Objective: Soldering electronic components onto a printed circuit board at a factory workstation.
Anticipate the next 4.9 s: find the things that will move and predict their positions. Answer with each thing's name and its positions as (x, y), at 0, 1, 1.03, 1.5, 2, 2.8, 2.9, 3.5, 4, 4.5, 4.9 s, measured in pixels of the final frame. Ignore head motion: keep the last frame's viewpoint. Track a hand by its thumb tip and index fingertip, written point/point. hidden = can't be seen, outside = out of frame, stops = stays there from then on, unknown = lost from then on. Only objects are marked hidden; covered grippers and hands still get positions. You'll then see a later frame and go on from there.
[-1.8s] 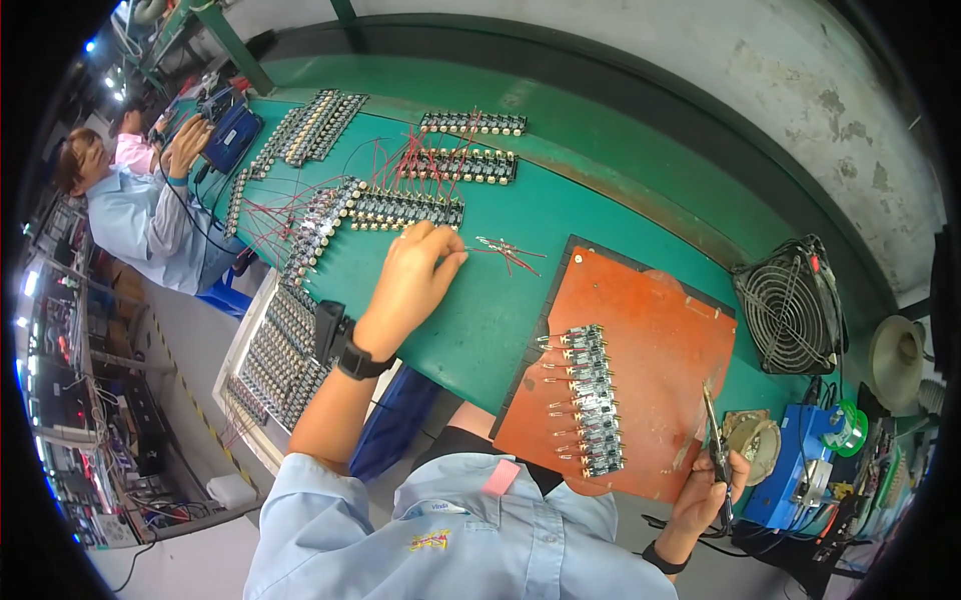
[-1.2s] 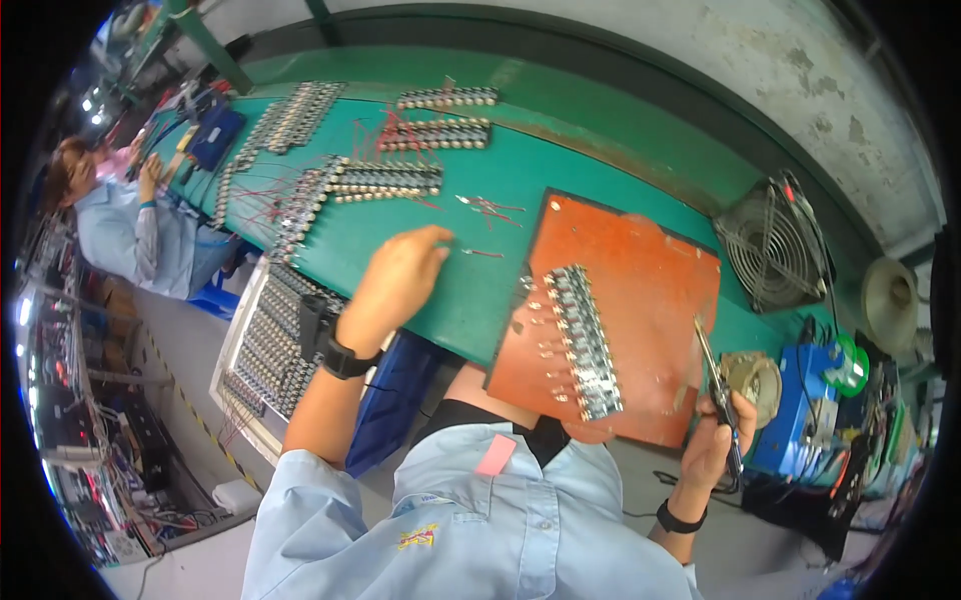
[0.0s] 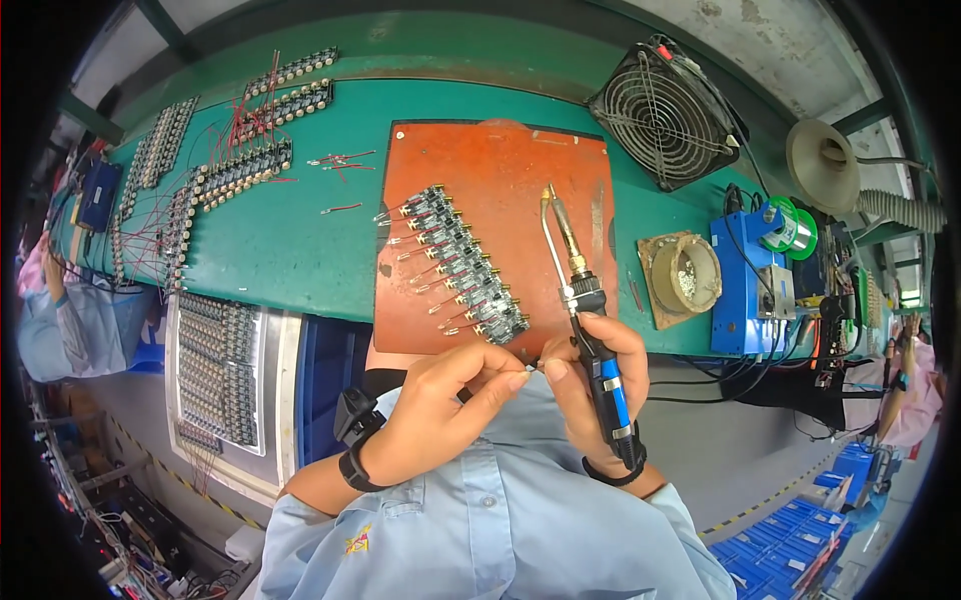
blue and black soldering iron: (592, 322) (603, 325) (615, 326) (648, 395) (608, 407) (615, 399) (608, 403) (632, 389) (649, 298) (648, 302) (646, 291)
circuit board strip: (464, 265) (464, 265) (464, 265) (464, 265) (464, 265) (464, 265) (464, 265) (464, 265) (464, 265) (447, 235) outside
small LED with red lead: (532, 367) hidden hidden hidden (499, 340) (498, 338) (499, 338) (496, 335) (496, 335) hidden hidden
left hand: (520, 379)/(512, 377) (481, 373)/(473, 376) (472, 373)/(465, 375) (467, 353)/(462, 354) (468, 353)/(463, 353) (468, 352)/(463, 352) (468, 353)/(463, 353) (461, 349)/(452, 336) (374, 185)/(366, 180) (418, 161)/(402, 161) (447, 4)/(439, 7)
right hand: (548, 369)/(577, 319) (583, 379)/(611, 316) (596, 378)/(625, 311) (637, 437)/(667, 376) (598, 449)/(622, 394) (605, 455)/(630, 391) (602, 455)/(627, 390) (623, 440)/(650, 373) (652, 331)/(663, 285) (647, 327)/(654, 286) (647, 317)/(655, 280)

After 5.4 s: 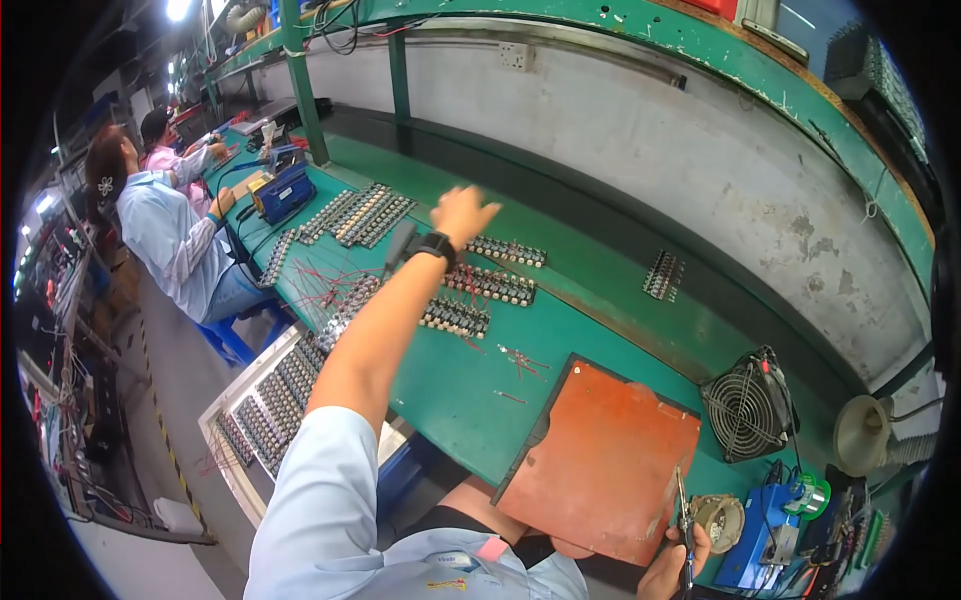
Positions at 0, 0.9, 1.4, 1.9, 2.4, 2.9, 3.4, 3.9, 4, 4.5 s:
blue and black soldering iron: (686, 531) (685, 531) (686, 536) (649, 521) (638, 518) (635, 515) (633, 510) (632, 508) (636, 507) (649, 503)
circuit board strip: (508, 252) (575, 477) (586, 494) stops
small LED with red lead: (510, 397) hidden hidden hidden (591, 539) (588, 530) (590, 531) (591, 531) (591, 532) hidden
left hand: (499, 215)/(479, 203) (591, 402)/(599, 394) (528, 398)/(523, 387) (571, 515)/(569, 510) (582, 541)/(577, 538) (577, 529)/(573, 528) (579, 530)/(573, 531) (578, 531)/(574, 530) (579, 532)/(573, 532) (566, 458)/(561, 457)
right hand: (682, 546)/(696, 524) (681, 550)/(697, 524) (683, 556)/(699, 530) (633, 545)/(655, 514) (596, 544)/(632, 512) (593, 542)/(629, 512) (594, 539)/(631, 506) (596, 538)/(629, 505) (599, 535)/(632, 501) (621, 528)/(649, 498)

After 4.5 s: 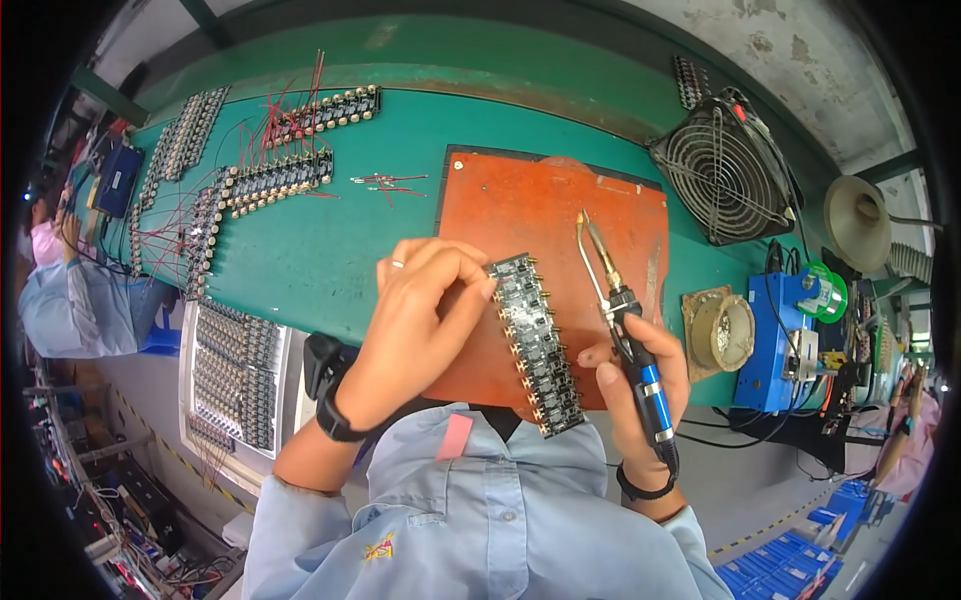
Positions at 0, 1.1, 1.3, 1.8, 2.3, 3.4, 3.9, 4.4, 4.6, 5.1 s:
blue and black soldering iron: (628, 330) (609, 374) (618, 371) (615, 371) hidden (604, 370) (600, 366) (629, 358) (629, 356) (643, 343)
small LED with red lead: hidden (493, 285) (492, 284) (495, 283) (482, 280) (496, 283) (494, 283) (483, 290) (479, 293) (468, 301)
left hand: (485, 297)/(477, 299) (477, 310)/(464, 310) (476, 311)/(463, 310) (476, 307)/(466, 308) (473, 301)/(463, 297) (482, 303)/(463, 313) (480, 304)/(463, 312) (479, 301)/(464, 311) (475, 300)/(458, 308) (364, 180)/(358, 177)
right hand: (599, 375)/(625, 323) (598, 432)/(628, 366) (602, 424)/(632, 363) (601, 419)/(630, 361) unknown

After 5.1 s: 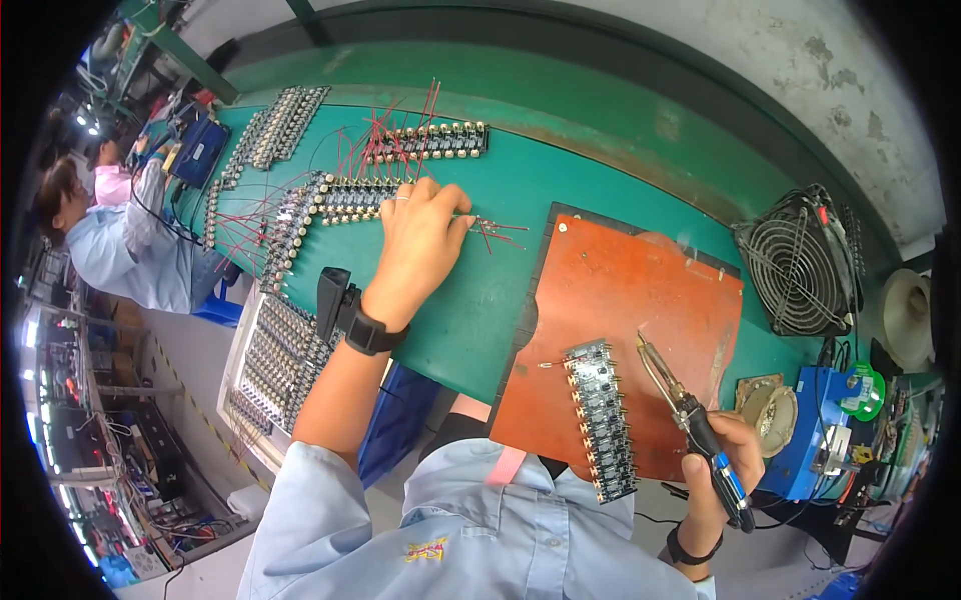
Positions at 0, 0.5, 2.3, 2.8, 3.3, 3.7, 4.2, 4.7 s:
blue and black soldering iron: (697, 423) (684, 423) (675, 417) (662, 418) (654, 418) (653, 413) (721, 407) (682, 463)
small LED with red lead: hidden (549, 361) (611, 447) (603, 447) (605, 452) (608, 454) (583, 389) (580, 378)
left hand: (464, 216)/(459, 212) (528, 380)/(531, 361) (595, 449)/(586, 447) (588, 449)/(577, 450) (589, 454)/(576, 454) (592, 458)/(579, 457) (564, 395)/(555, 391) (558, 380)/(549, 380)
right hand: (689, 460)/(714, 419) (663, 465)/(685, 418) (636, 446)/(677, 409) (630, 460)/(662, 418) (624, 457)/(653, 415) (618, 453)/(650, 409) (689, 454)/(731, 402) (660, 502)/(701, 452)

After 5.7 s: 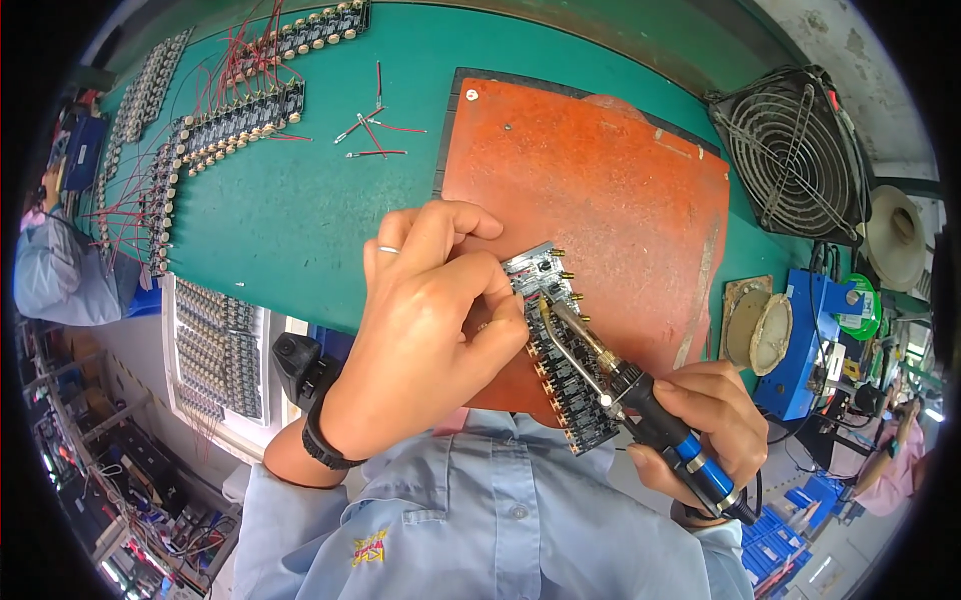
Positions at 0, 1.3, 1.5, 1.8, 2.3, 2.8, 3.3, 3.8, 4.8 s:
blue and black soldering iron: (640, 402) (675, 372) (667, 380) (701, 358) (718, 324) (711, 314) (720, 339) (656, 358) (670, 344)
small LED with red lead: (530, 300) hidden hidden hidden hidden hidden hidden (488, 317) (488, 317)
small LED with red lead: (375, 153) hidden hidden hidden (397, 244) (383, 248) (459, 305) (605, 418) (583, 410)
left hand: (498, 309)/(486, 313) (345, 165)/(339, 166) (338, 257)/(345, 241) (405, 281)/(409, 253) (389, 262)/(397, 246) (381, 264)/(391, 257) (439, 318)/(438, 307) (581, 416)/(569, 407) (554, 404)/(542, 399)
right hand: (627, 454)/(665, 389) (648, 394)/(675, 334) (635, 397)/(665, 337) (689, 390)/(712, 334) (723, 370)/(735, 299) (713, 356)/(727, 293) (704, 360)/(728, 299) (612, 410)/(652, 343) (601, 405)/(665, 344)

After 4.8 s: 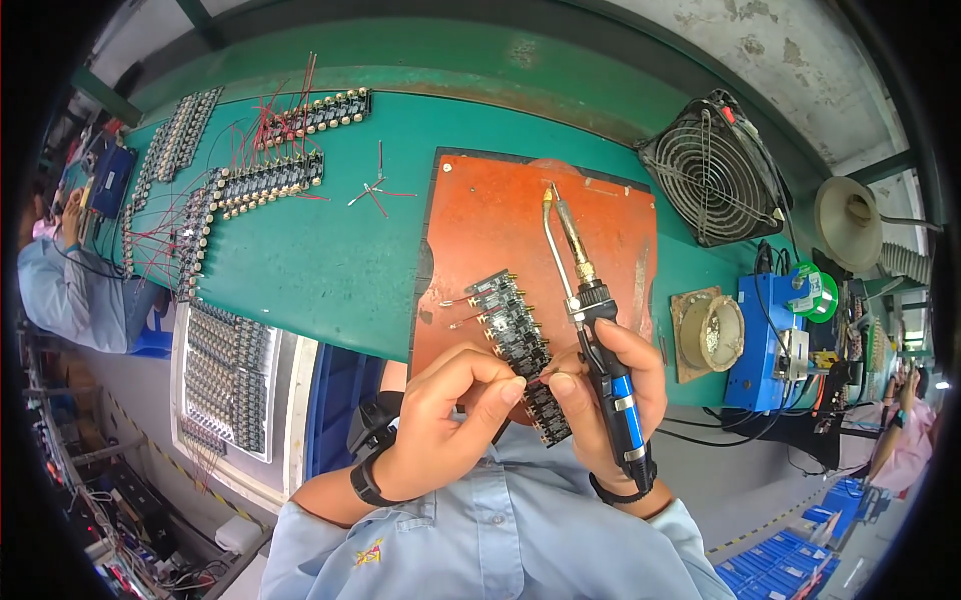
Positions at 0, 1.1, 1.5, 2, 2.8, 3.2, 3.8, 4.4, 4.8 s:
blue and black soldering iron: (601, 327) (569, 339) (597, 330) (583, 330) (642, 393) (606, 405) (603, 401) (646, 365) (647, 364)
small LED with red lead: (535, 378) (519, 378) (514, 378) (518, 365) (500, 335) (500, 336) (500, 336) (485, 342) (474, 347)
left hand: (517, 386)/(509, 387) (500, 388)/(489, 391) (494, 389)/(482, 387) (497, 377)/(486, 377) (474, 343)/(465, 345) (470, 343)/(460, 346) (471, 344)/(461, 346) (480, 347)/(467, 345) (372, 207)/(368, 195)
right hand: (555, 384)/(595, 326) (541, 388)/(569, 324) (560, 378)/(588, 327) (561, 381)/(575, 327) (624, 443)/(663, 378) (593, 441)/(619, 390) (596, 446)/(625, 391) (637, 405)/(665, 354) (640, 405)/(664, 348)

